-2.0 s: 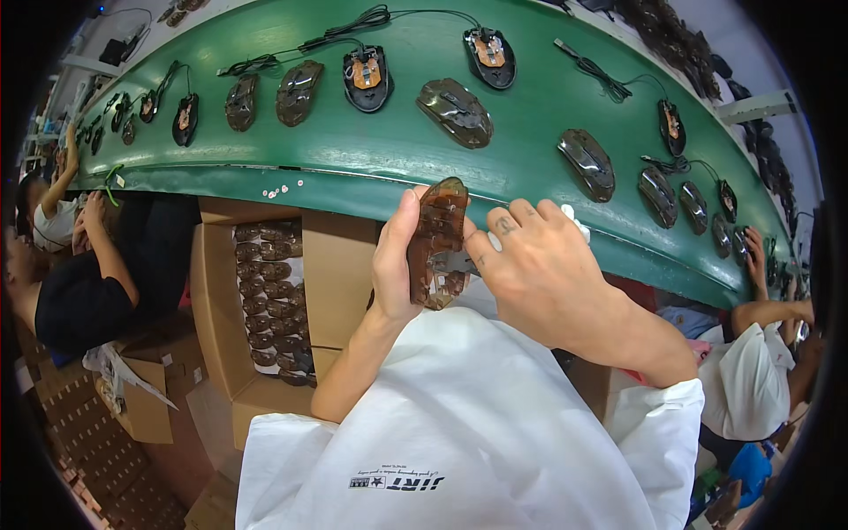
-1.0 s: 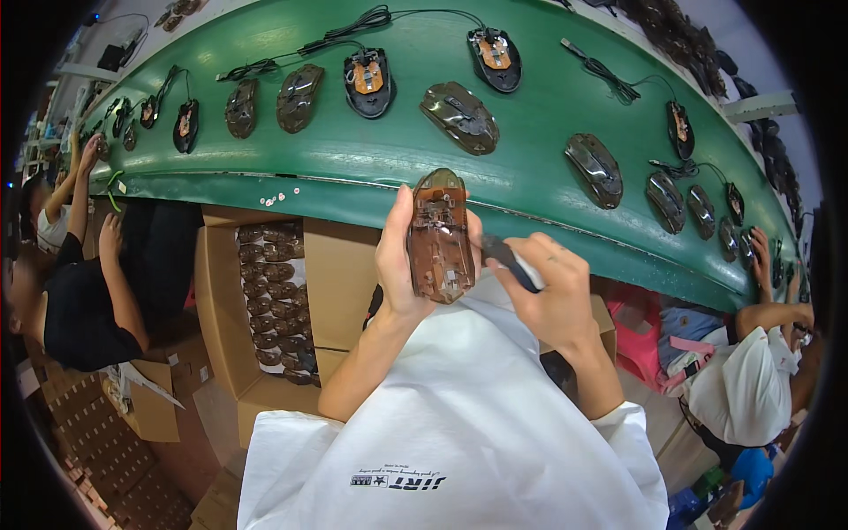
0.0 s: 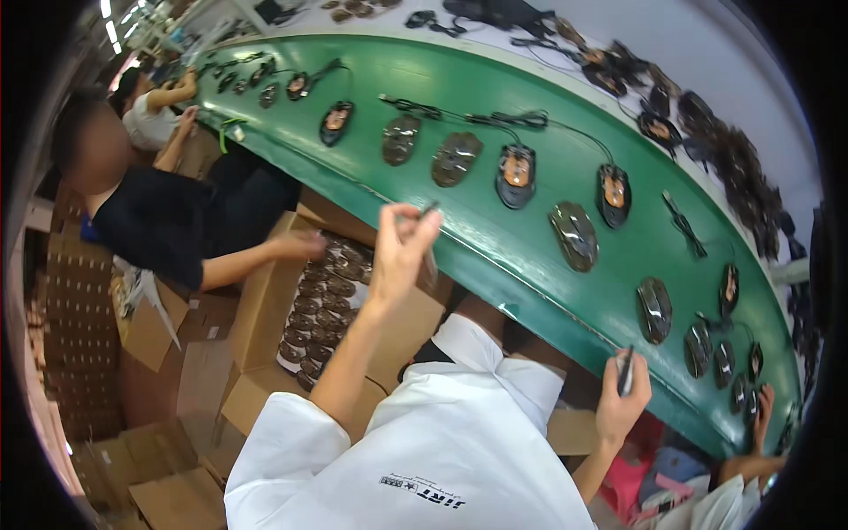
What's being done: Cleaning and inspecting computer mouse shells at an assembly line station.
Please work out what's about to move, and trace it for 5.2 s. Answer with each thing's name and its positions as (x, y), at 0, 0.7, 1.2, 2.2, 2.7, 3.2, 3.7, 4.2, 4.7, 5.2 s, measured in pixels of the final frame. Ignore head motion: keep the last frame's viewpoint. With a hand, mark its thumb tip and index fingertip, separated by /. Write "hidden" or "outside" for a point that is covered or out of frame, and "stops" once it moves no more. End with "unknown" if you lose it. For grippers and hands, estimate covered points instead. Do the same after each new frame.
translucent brown mouse shell: (424, 249) (336, 185) (292, 156) (285, 153) stops
translucent brown mouse shell: hidden hidden hidden hidden hidden hidden (381, 285) (521, 292) (515, 327) (480, 317)
dark-handled cutting pliers: (625, 370) (588, 314) (589, 311) (602, 314) (657, 366) (649, 358) (613, 326) (523, 360) (579, 331) (513, 317)
white cloth: hidden hidden hidden hidden (631, 367) (632, 359) (597, 336) (511, 356) (566, 338) (529, 325)
left hand: (430, 219)/(422, 217) (338, 186)/(315, 175) (304, 159)/(289, 144) (360, 318)/(357, 312) (353, 305)/(348, 299) (338, 316)/(327, 309) (373, 298)/(380, 278) (519, 324)/(528, 274) (485, 337)/(522, 300) (464, 269)/(513, 296)
right hand: (612, 368)/(620, 356) (585, 318)/(594, 303) (588, 316)/(597, 302) (593, 313)/(603, 297) (656, 364)/(656, 345) (638, 346)/(646, 340) (588, 327)/(591, 319) (520, 348)/(536, 341) (543, 336)/(557, 328) (534, 335)/(539, 312)

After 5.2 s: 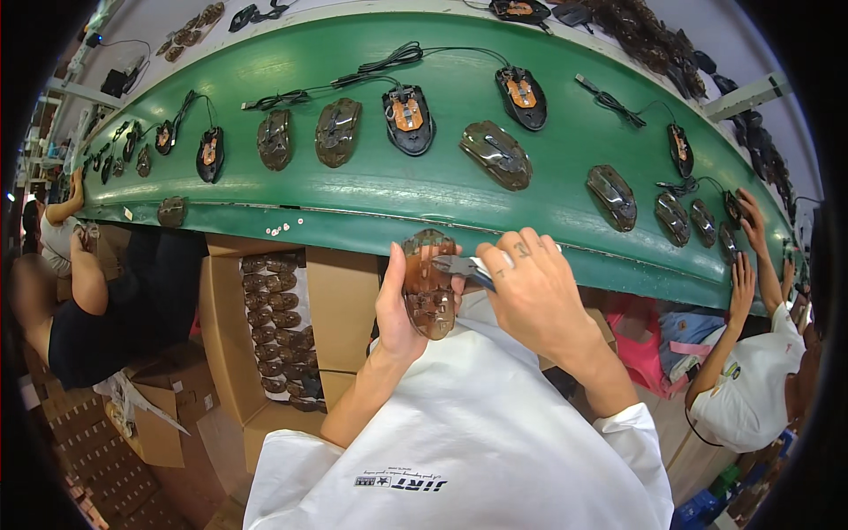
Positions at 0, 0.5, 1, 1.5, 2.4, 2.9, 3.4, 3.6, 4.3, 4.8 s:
translucent brown mouse shell: (429, 284) (426, 280) (418, 276) (410, 267) (443, 278) (375, 259) (384, 266) (387, 271) (382, 265) (374, 262)
dark-handled cutting pliers: (464, 268) (436, 271) (426, 275) (459, 258) (512, 229) (434, 273) (399, 280) (398, 281) (399, 275) (395, 276)
white cloth: (485, 269) (546, 249) (549, 281) (540, 278) (502, 250) (453, 270) (508, 225) (507, 219) (502, 207) (499, 213)
left hand: (389, 242)/(454, 245) (377, 253)/(434, 239) (377, 264)/(424, 239) (371, 261)/(423, 237) (413, 253)/(458, 261) (334, 238)/(410, 251) (347, 237)/(414, 254) (356, 233)/(418, 255) (356, 229)/(419, 255) (338, 232)/(407, 247)
right hand: (495, 276)/(489, 251) (479, 269)/(469, 243) (484, 279)/(469, 249) (480, 270)/(471, 254) (476, 253)/(484, 241) (453, 274)/(450, 253) (442, 266)/(434, 251) (446, 263)/(443, 254) (444, 257)/(443, 252) (437, 266)/(431, 252)

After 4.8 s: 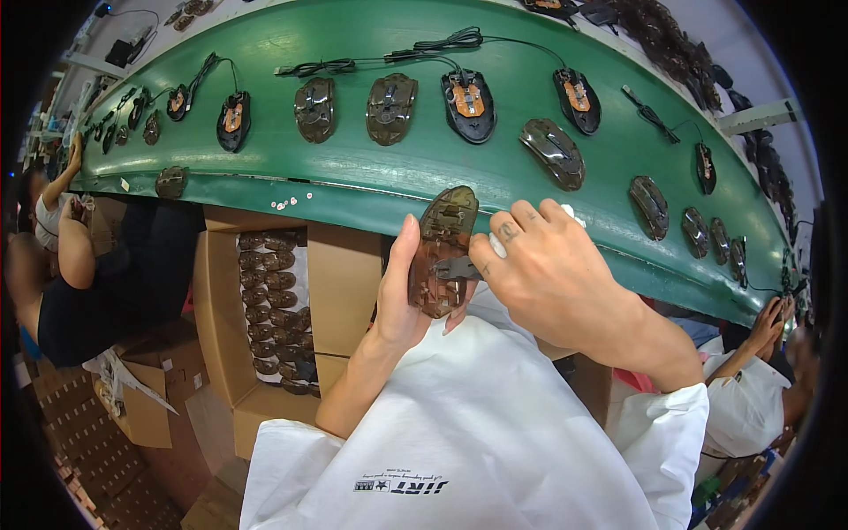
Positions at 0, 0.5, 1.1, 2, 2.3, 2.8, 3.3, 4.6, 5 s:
translucent brown mouse shell: (441, 252) (434, 238) (433, 236) (421, 226) (424, 233) (428, 240) (406, 228) (407, 252) (403, 249)
dark-handled cutting pliers: (460, 268) (448, 258) (447, 254) (447, 245) (438, 248) (436, 252) (434, 246) hidden hidden
white cloth: (571, 215) (488, 243) (559, 214) (554, 208) (552, 205) (549, 214) (478, 227) (530, 198) (528, 206)
left hand: (404, 216)/(476, 239) (395, 208)/(464, 229) (396, 202)/(462, 227) (390, 194)/(455, 222) (392, 200)/(451, 221) (402, 203)/(452, 228) (374, 195)/(441, 224) (396, 200)/(428, 240) (388, 207)/(423, 243)
right hand: (505, 261)/(501, 246) (495, 257)/(488, 239) (490, 248)/(482, 225) (478, 263)/(469, 241) (486, 241)/(479, 222) (485, 249)/(481, 235) (475, 244)/(465, 224) (471, 233)/(471, 232) (467, 237)/(466, 236)

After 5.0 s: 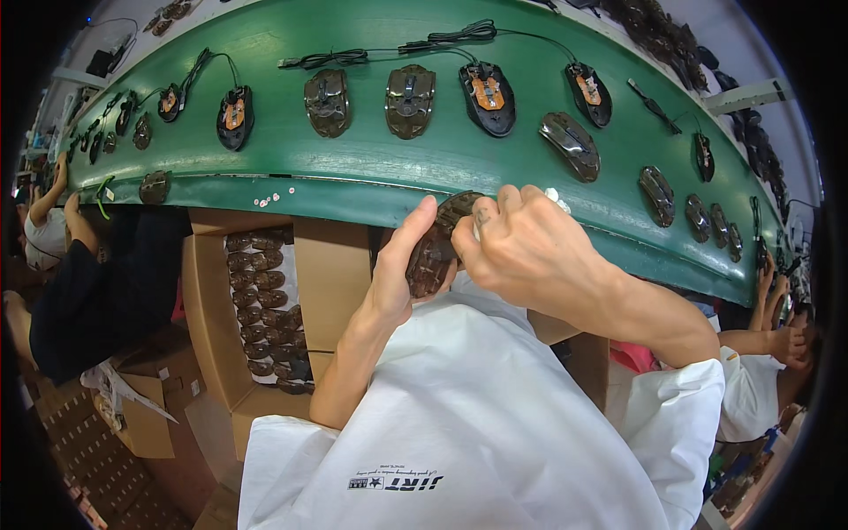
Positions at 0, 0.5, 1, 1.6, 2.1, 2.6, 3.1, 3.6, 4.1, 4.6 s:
translucent brown mouse shell: (437, 245) (421, 224) (420, 229) (414, 224) (415, 231) (380, 223) (375, 214) (367, 217) (374, 212) (365, 205)
dark-handled cutting pliers: hidden (443, 241) (434, 245) (434, 242) (427, 245) (531, 186) (575, 201) (572, 208) (676, 320) (662, 294)
white cloth: (556, 200) (487, 222) (552, 211) (551, 205) (547, 212) (554, 197) (587, 203) (621, 267) (645, 330) (642, 307)
left hand: (420, 203)/(456, 238) (375, 194)/(452, 211) (374, 195)/(444, 212) (371, 194)/(441, 208) (377, 196)/(436, 211) (341, 197)/(421, 217) (337, 187)/(412, 208) (328, 193)/(401, 212) (329, 186)/(402, 205) (316, 183)/(391, 200)
right hand: (498, 231)/(499, 231) (486, 240)/(471, 214) (485, 238)/(476, 217) (478, 238)/(468, 215) (478, 237)/(469, 221) (518, 207)/(517, 183) (589, 224)/(594, 209) (590, 223)/(594, 210) (661, 328)/(659, 314) (651, 294)/(648, 285)

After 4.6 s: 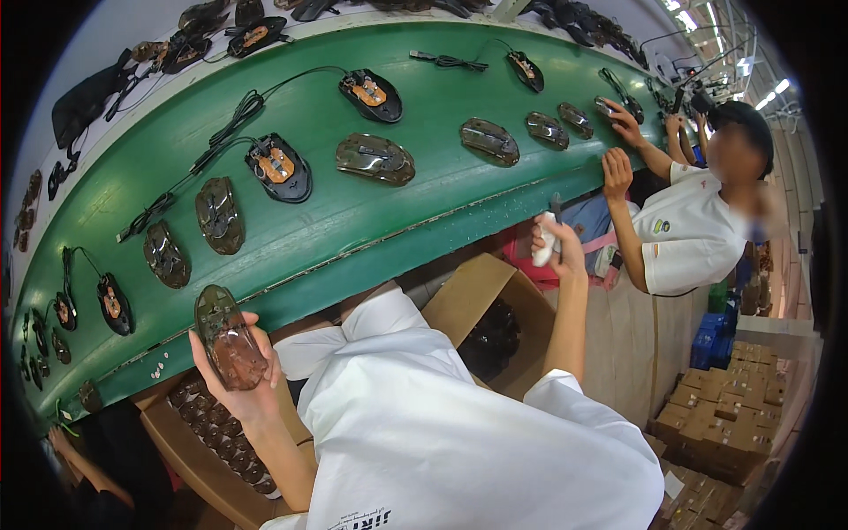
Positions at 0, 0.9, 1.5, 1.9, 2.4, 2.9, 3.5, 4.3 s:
translucent brown mouse shell: (90, 396) (90, 396) (81, 398) (74, 402) (70, 405) stops
translucent brown mouse shell: (229, 338) (111, 389) (100, 387) (92, 386) (76, 405) stops
dark-handled cutting pliers: (556, 219) (365, 240) (378, 237) (394, 237) (390, 243) (380, 251) (346, 265) (341, 271)
white cloth: (545, 242) hidden hidden hidden hidden hidden (360, 262) (356, 270)
left hand: (191, 337)/(251, 315) (97, 383)/(117, 392) (88, 367)/(83, 390) (76, 372)/(75, 389) (66, 395)/(59, 395) (141, 317)/(135, 324) (474, 351)/(479, 347) (538, 354)/(541, 344)
right hand: (545, 226)/(539, 219) (371, 246)/(359, 229) (383, 241)/(372, 227) (391, 237)/(383, 223) (375, 235)/(378, 231) (378, 255)/(367, 236) (355, 266)/(343, 245) (348, 273)/(340, 250)

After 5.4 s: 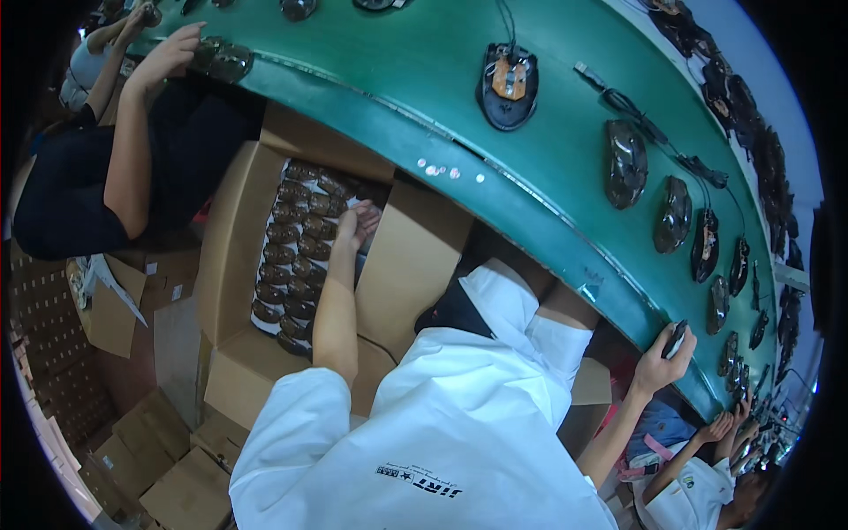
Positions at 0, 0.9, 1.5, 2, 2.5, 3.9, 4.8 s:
translucent brown mouse shell: hidden (436, 253) (576, 317) (568, 318) (557, 303) (565, 325) (550, 296)
dark-handled cutting pliers: (674, 339) (654, 327) (606, 324) (579, 315) (575, 314) (626, 309) (557, 318)
white cloth: hidden (660, 335) (632, 323) (666, 332) (654, 358) (614, 327) (659, 314)
left hand: (361, 211)/(364, 201) (411, 291)/(450, 195) (555, 249)/(600, 280) (531, 272)/(585, 275) (520, 275)/(574, 275) (573, 295)/(592, 317) (542, 250)/(583, 288)
right hand: (672, 325)/(682, 319) (651, 327)/(665, 315) (625, 324)/(635, 310) (606, 311)/(620, 304) (608, 315)/(621, 305) (591, 328)/(591, 319) (591, 318)/(598, 295)

